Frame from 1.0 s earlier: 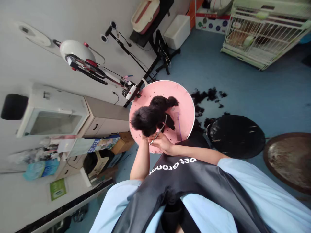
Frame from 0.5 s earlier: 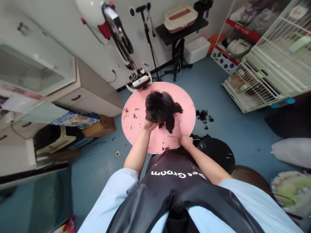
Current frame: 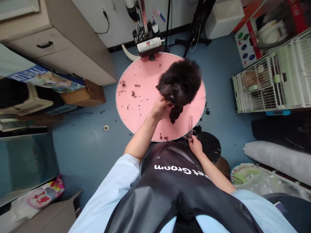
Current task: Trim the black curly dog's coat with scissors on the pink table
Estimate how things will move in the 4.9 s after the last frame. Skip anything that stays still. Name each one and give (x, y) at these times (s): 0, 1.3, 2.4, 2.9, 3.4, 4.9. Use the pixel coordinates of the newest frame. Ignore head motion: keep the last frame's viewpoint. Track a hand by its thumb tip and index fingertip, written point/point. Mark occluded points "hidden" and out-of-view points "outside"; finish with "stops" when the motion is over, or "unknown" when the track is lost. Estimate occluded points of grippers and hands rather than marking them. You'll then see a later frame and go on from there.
black curly dog: (180, 85) hidden hidden hidden hidden (180, 107)
curved steel scissors: hidden (214, 88) (214, 91) (220, 110) (211, 115) hidden
purple grooming comb: (191, 127) (210, 83) (210, 88) (212, 113) (202, 110) (209, 122)
right hand: (189, 139)/(188, 137) (217, 91)/(214, 92) (220, 93)/(218, 95) (225, 102)/(221, 103) (221, 113)/(217, 112) (211, 126)/(209, 126)

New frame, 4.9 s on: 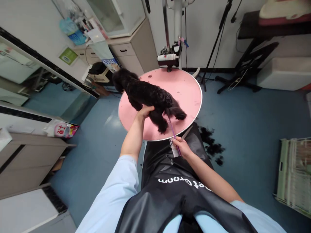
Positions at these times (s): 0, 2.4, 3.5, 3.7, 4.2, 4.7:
black curly dog: (146, 95) hidden (147, 87) (148, 86) (150, 90) (146, 90)
curved steel scissors: hidden (191, 143) (185, 158) (186, 150) (187, 128) (174, 122)
purple grooming comb: (173, 135) (195, 133) (181, 145) (179, 138) (171, 131) (171, 131)
right hand: (174, 142)/(176, 144) (194, 143)/(192, 142) (187, 156)/(183, 157) (181, 146)/(179, 146) (176, 138)/(178, 131) (178, 130)/(176, 122)

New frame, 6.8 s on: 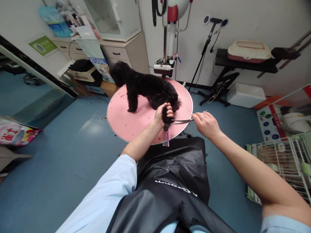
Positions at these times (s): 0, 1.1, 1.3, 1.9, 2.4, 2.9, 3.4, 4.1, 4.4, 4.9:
black curly dog: (147, 86) (150, 85) (154, 86) (159, 86) (156, 84) (152, 84) (148, 83) (145, 83) (142, 83) (140, 83)
curved steel scissors: (183, 121) (179, 130) (174, 130) (168, 121) (168, 119) (168, 119) (175, 120) (189, 114) (180, 125) (177, 119)
left hand: (167, 104)/(168, 105) (165, 103)/(168, 106) (165, 101)/(167, 105) (165, 99)/(164, 101) (164, 99)/(164, 102) stops
right hand: (196, 118)/(192, 116) (186, 134)/(182, 133) (174, 134)/(171, 130) (169, 127)/(166, 123) (170, 124)/(167, 121) (174, 123)/(171, 121) (182, 124)/(178, 122) (176, 122)/(179, 122) (187, 131)/(183, 127) (188, 122)/(184, 118)

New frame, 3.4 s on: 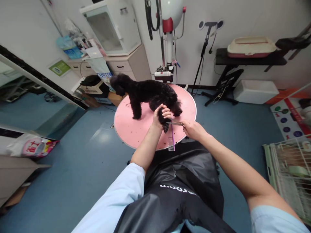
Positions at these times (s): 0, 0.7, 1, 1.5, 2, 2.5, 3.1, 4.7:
black curly dog: (147, 91) (145, 91) (142, 92) (140, 92) (139, 92) (141, 90) (148, 93) (147, 96)
curved steel scissors: (178, 124) (190, 117) (183, 128) (180, 123) (179, 122) (177, 127) (179, 150) (202, 147)
purple grooming comb: (172, 137) (172, 137) (172, 137) (172, 137) (172, 137) (172, 137) (179, 136) (184, 133)
left hand: (163, 104)/(163, 108) (164, 104)/(166, 109) (163, 103)/(164, 108) (162, 104)/(163, 109) (162, 103)/(163, 109) (162, 106)/(164, 112) (149, 92)/(156, 94) (167, 106)/(157, 101)
right hand: (185, 127)/(181, 126) (178, 125)/(181, 126) (191, 134)/(187, 131) (191, 125)/(186, 121) (190, 122)/(184, 117) (189, 129)/(184, 127) (185, 151)/(184, 147) (203, 132)/(198, 132)

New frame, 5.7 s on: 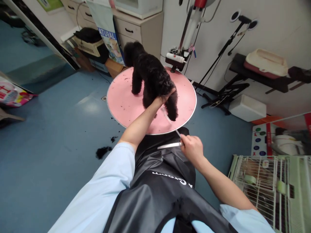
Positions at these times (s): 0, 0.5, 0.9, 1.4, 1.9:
curved steel scissors: (171, 145) (167, 139) (178, 144) (190, 138) (197, 137)
purple grooming comb: (173, 126) (170, 121) (167, 131) (184, 125) (191, 125)
left hand: (173, 90)/(169, 83) (171, 87)/(166, 80) (168, 91)/(163, 85) (166, 87)/(159, 79) (166, 91)/(160, 84)
right hand: (182, 141)/(180, 138) (171, 130)/(167, 129) (169, 145)/(167, 147) (179, 134)/(178, 138) (187, 135)/(184, 139)

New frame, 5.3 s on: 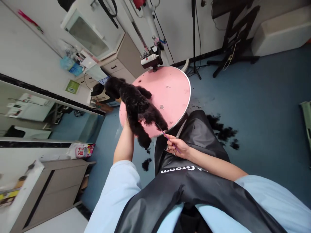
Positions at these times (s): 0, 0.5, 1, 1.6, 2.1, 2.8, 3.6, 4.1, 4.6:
black curly dog: hidden hidden (131, 99) (129, 97) (127, 95) (127, 96) (125, 94) (127, 93) (127, 92)
curved steel scissors: (178, 135) (177, 137) (178, 121) (179, 104) (177, 125) (160, 121) (161, 120) (163, 122) (168, 126)
purple grooming comb: (164, 134) (163, 140) (180, 118) (171, 106) (169, 109) stops
right hand: (168, 139)/(164, 134) (167, 145)/(164, 140) (185, 125)/(184, 119) (179, 111)/(182, 115) (177, 137)/(180, 136) (168, 128)/(163, 126) (165, 126)/(161, 123) (166, 128)/(164, 126) (173, 132)/(171, 130)

